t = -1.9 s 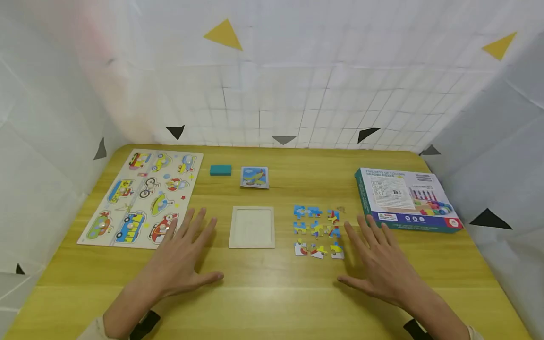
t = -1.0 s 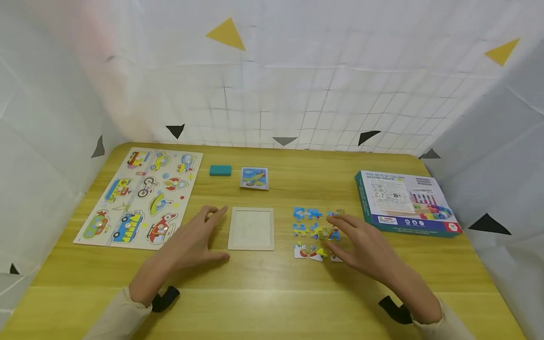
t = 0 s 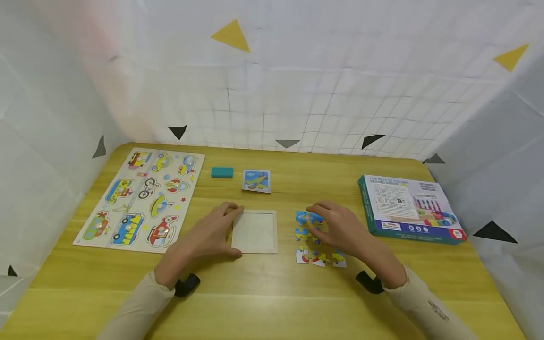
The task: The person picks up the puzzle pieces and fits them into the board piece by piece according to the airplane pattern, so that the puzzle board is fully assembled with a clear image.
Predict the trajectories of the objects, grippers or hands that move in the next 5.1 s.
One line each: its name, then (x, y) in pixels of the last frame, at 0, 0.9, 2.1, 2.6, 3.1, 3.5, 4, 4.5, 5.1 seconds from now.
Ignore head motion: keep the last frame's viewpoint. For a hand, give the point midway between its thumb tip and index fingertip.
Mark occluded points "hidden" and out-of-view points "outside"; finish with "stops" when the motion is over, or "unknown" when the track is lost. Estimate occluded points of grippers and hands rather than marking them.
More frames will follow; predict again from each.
blue sky corner puzzle piece: (301, 217) (302, 216) (275, 217) (258, 221) (252, 219) (248, 218) stops
right hand: (313, 221) (302, 218) (276, 220) (260, 224) (253, 221) (249, 220) stops

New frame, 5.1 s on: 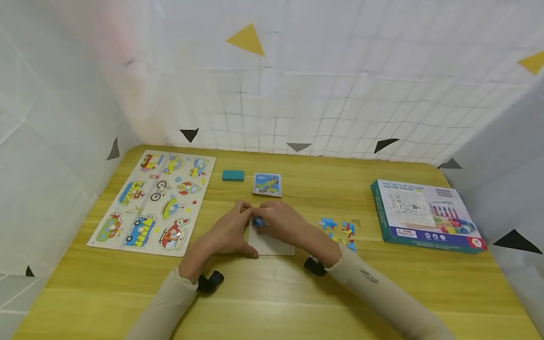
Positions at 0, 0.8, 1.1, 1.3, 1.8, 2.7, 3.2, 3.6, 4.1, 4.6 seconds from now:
blue puzzle piece with red tip: (328, 223) (328, 223) (328, 223) (328, 223) (328, 223) (328, 222) (327, 221) (328, 220) (324, 219) (314, 218)
right hand: (260, 224) (285, 226) (302, 225) (312, 227) (326, 226) (331, 224) (329, 223) (329, 223) (325, 222) (315, 222)

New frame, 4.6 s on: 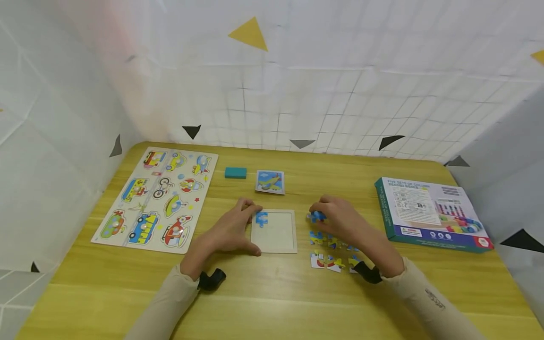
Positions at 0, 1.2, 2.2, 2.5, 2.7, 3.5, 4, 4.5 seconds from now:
blue puzzle piece with red tip: (317, 216) (292, 216) (278, 218) (273, 217) stops
right hand: (318, 221) (296, 219) (281, 221) (277, 220) (277, 220) (276, 219) (277, 220) (297, 222)

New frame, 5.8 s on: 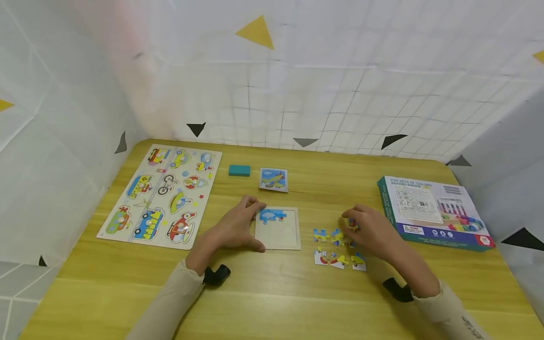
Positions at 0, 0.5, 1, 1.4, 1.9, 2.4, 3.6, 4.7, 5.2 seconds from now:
airplane tail corner puzzle piece: hidden (356, 223) (357, 223) (357, 222) (346, 219) (325, 216) (294, 217) (285, 218) (285, 217)
right hand: (349, 225) (355, 224) (358, 225) (357, 224) (347, 222) (325, 220) (297, 222) (291, 220) (290, 221)

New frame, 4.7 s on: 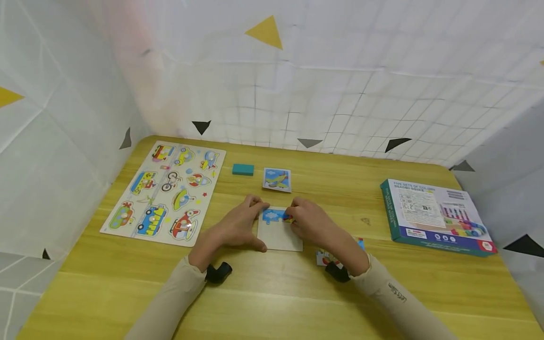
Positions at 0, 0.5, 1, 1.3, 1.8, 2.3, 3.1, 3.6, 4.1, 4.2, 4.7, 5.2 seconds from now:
blue and yellow edge puzzle piece: hidden hidden hidden hidden (322, 234) (322, 232) (321, 228) (322, 226) (312, 225) (307, 225) (288, 228) (277, 227)
right hand: (294, 220) (293, 221) (294, 221) (307, 216) (325, 237) (322, 236) (322, 232) (323, 231) (312, 229) (307, 230) (290, 232) (279, 231)

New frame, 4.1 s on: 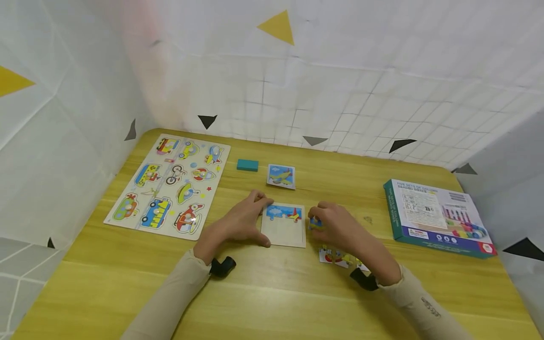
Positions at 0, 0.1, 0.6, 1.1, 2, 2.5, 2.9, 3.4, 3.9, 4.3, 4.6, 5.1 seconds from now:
blue and yellow edge puzzle piece: (315, 223) (311, 223) (292, 225) (281, 224) (272, 221) stops
right hand: (315, 226) (311, 227) (294, 229) (283, 228) (273, 226) (272, 224) (272, 224) (288, 222) (320, 224) (336, 234) (341, 238) (339, 231)

